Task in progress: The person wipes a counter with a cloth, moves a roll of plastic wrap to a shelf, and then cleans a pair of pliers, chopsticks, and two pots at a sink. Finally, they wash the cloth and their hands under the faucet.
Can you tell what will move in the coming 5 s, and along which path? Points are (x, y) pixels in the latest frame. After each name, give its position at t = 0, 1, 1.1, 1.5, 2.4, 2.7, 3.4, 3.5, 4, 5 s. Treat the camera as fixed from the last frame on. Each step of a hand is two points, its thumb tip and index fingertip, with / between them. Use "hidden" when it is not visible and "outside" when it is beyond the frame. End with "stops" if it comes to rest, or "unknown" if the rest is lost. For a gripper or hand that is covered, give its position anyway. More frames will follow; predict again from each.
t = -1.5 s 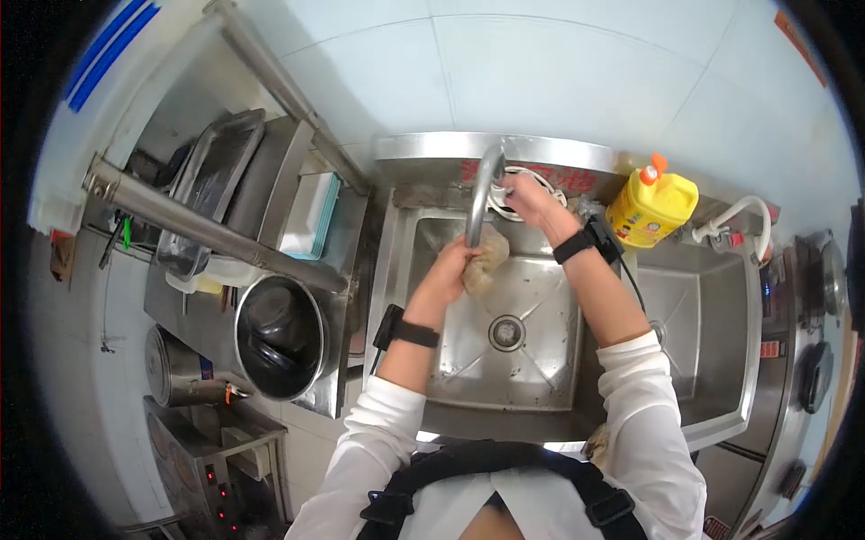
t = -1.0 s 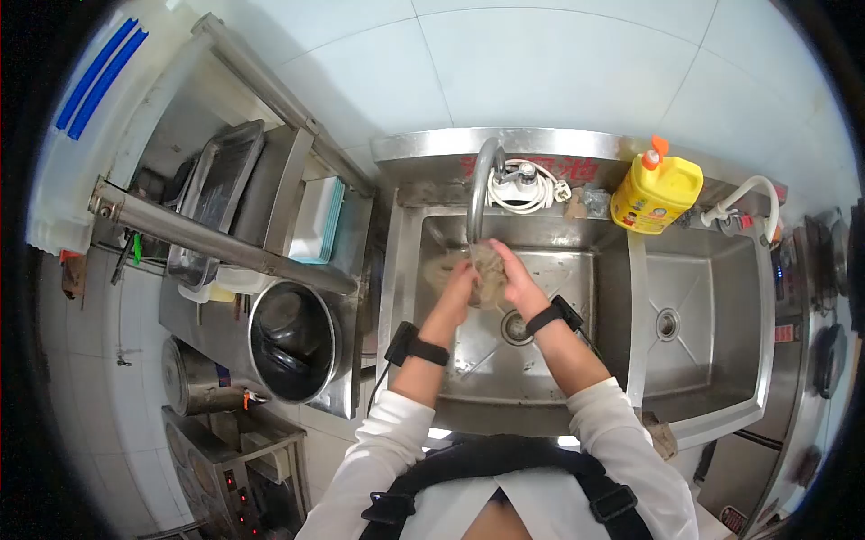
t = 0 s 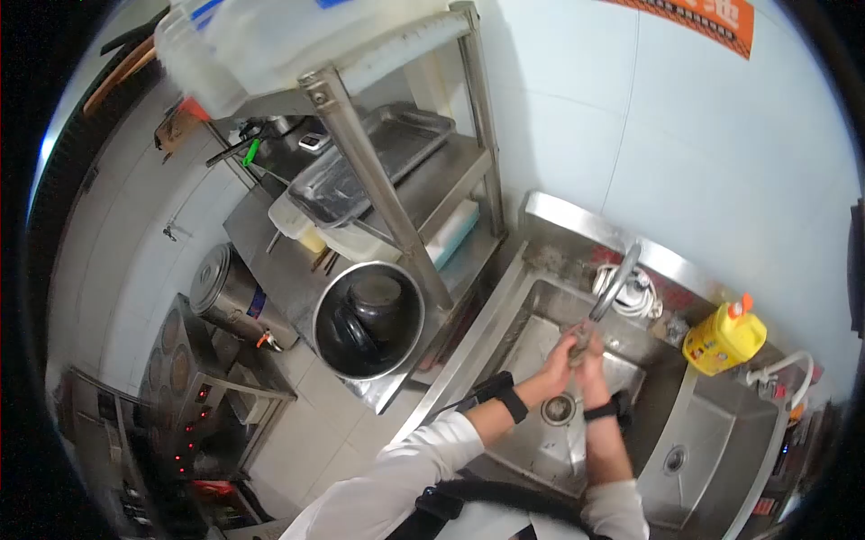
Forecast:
beige striped cleaning cloth: (580, 343) hidden hidden hidden (548, 387) (537, 409) (563, 430) (567, 433) (591, 453) (610, 430)
left hand: (577, 333)/(580, 325) (546, 329)/(562, 319) (566, 333)/(587, 327) (564, 340)/(579, 330) (538, 377)/(557, 378) (525, 390)/(548, 394) (542, 431)/(554, 436) (543, 432)/(558, 437) (563, 452)/(576, 424) (627, 414)/(624, 414)
right hand: (589, 333)/(580, 320) (554, 337)/(565, 320) (577, 325)/(587, 311) (581, 325)/(585, 315) (628, 299)/(629, 282) (591, 342)/(589, 341) (534, 433)/(538, 439) (543, 430)/(545, 433) (648, 439)/(647, 438) (747, 307)/(739, 308)

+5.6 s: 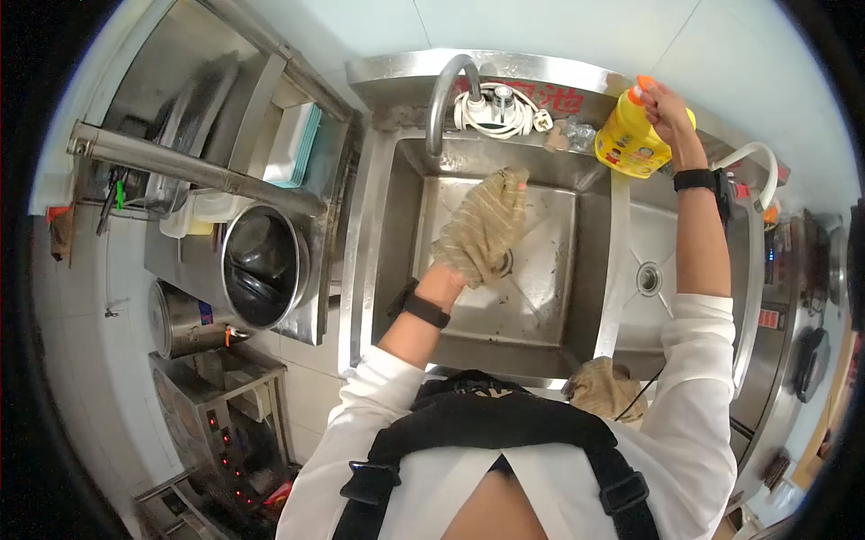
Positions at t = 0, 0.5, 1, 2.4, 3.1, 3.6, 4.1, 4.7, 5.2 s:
beige striped cleaning cloth: (484, 227) (492, 282) (425, 323) (428, 359) (491, 317) (496, 318) hidden hidden (454, 324)
left hand: (470, 201)/(496, 188) (466, 259)/(493, 249) (426, 313)/(453, 290) (402, 345)/(441, 320) (495, 312)/(519, 315) (478, 311)/(497, 300) (463, 311)/(483, 307) (445, 300)/(471, 292) (453, 297)/(475, 291)
right hand: (646, 80)/(639, 81) (521, 229)/(499, 211) (463, 377)/(409, 343) (493, 334)/(490, 302) (502, 301)/(507, 309) (516, 278)/(515, 277) (470, 300)/(476, 299) (449, 313)/(460, 310) (458, 296)/(465, 293)

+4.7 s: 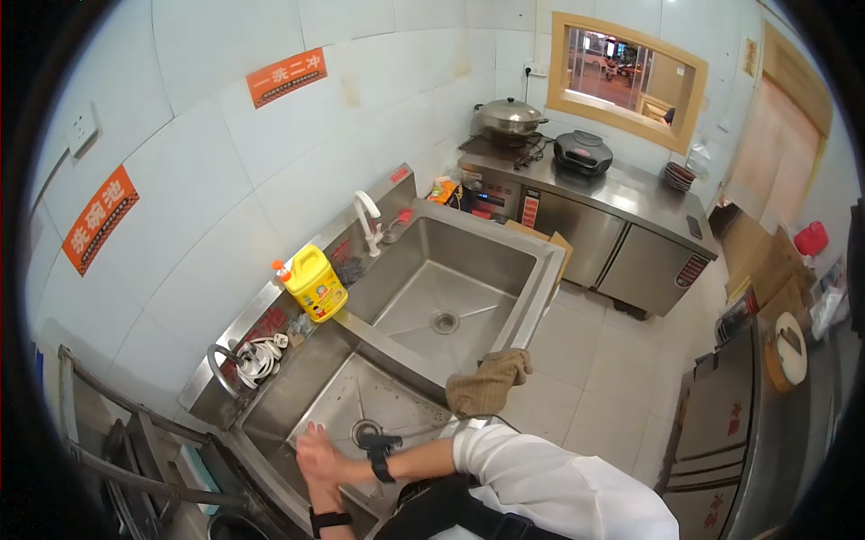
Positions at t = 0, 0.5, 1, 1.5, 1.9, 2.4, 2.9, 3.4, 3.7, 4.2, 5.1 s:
beige striped cleaning cloth: hidden (320, 453) (323, 448) (321, 451) (309, 440) (297, 444) (312, 447) (326, 449) (315, 431) (315, 443) (316, 462)
right hand: (299, 444)/(302, 438) (298, 435)/(301, 431) (299, 425)/(306, 426) (308, 432)/(309, 438) (302, 470)/(304, 467) (298, 463)/(297, 460) (293, 438)/(292, 427) (300, 425)/(304, 423) (301, 457)/(304, 453) (298, 452)/(302, 450) (297, 442)/(301, 438)

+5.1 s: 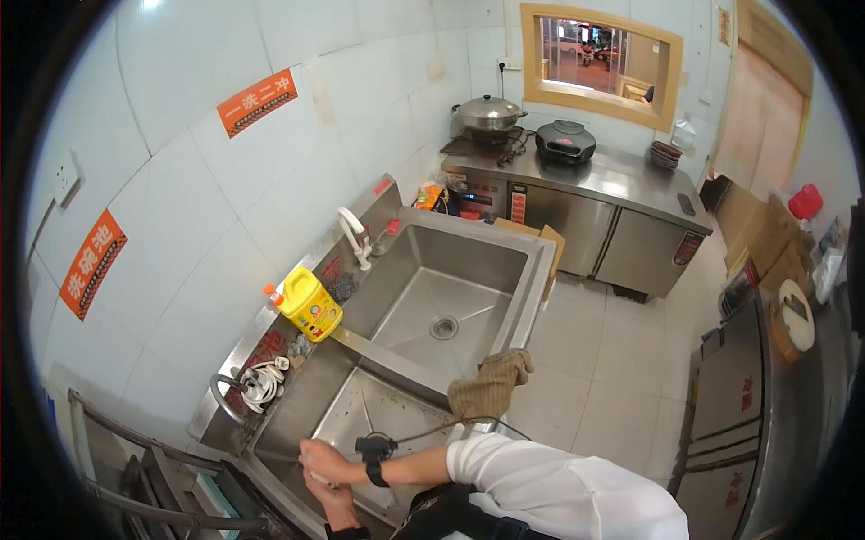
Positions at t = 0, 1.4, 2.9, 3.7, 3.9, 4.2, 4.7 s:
beige striped cleaning cloth: (324, 481) hidden (313, 465) (314, 453) (309, 442) (310, 460) (310, 465)
left hand: (306, 465)/(314, 456) (297, 475)/(305, 464) (290, 461)/(279, 459) (297, 456)/(303, 447) (316, 458)/(301, 449) (282, 464)/(284, 458) (297, 456)/(305, 441)
right hand: (303, 463)/(308, 458) (295, 485)/(302, 481) (311, 448)/(308, 448) (290, 429)/(292, 425) (284, 420)/(285, 424) (303, 426)/(298, 418) (293, 461)/(292, 449)

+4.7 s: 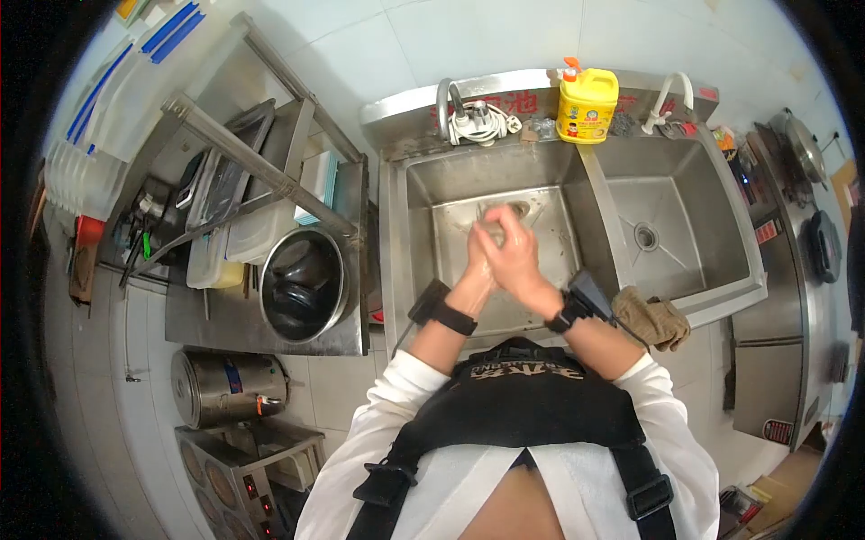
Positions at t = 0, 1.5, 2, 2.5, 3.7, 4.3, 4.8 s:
beige striped cleaning cloth: (495, 232) (481, 223) (508, 256) (495, 245) (515, 226) (506, 237) (492, 241)
left hand: (487, 212)/(506, 207) (490, 233)/(509, 228) (497, 233)/(514, 230) (483, 233)/(499, 231) (493, 209)/(499, 202) (490, 212)/(498, 207) (483, 228)/(503, 222)
right hand: (489, 214)/(500, 204) (477, 229)/(492, 221) (497, 216)/(508, 208) (491, 235)/(500, 221) (542, 191)/(530, 186) (508, 219)/(512, 205) (456, 276)/(458, 264)

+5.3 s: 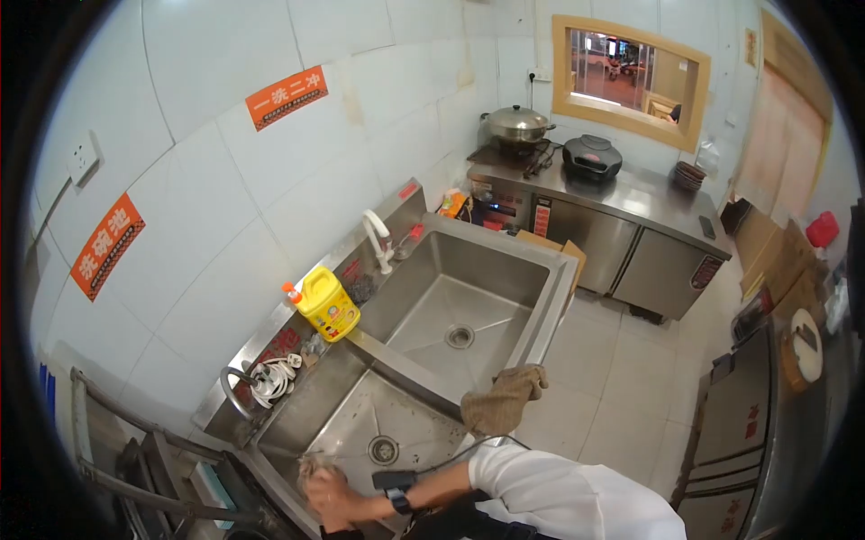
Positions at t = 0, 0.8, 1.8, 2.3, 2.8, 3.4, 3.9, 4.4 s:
beige striped cleaning cloth: (315, 468) (315, 478) (325, 478) (323, 470) (337, 469) hidden hidden (323, 470)
right hand: (312, 493)/(307, 482) (310, 488)/(311, 484) (303, 460)/(307, 457) (303, 478)/(311, 471) (312, 464)/(313, 463) (310, 486)/(313, 482) (301, 483)/(306, 481) (310, 460)/(308, 448)

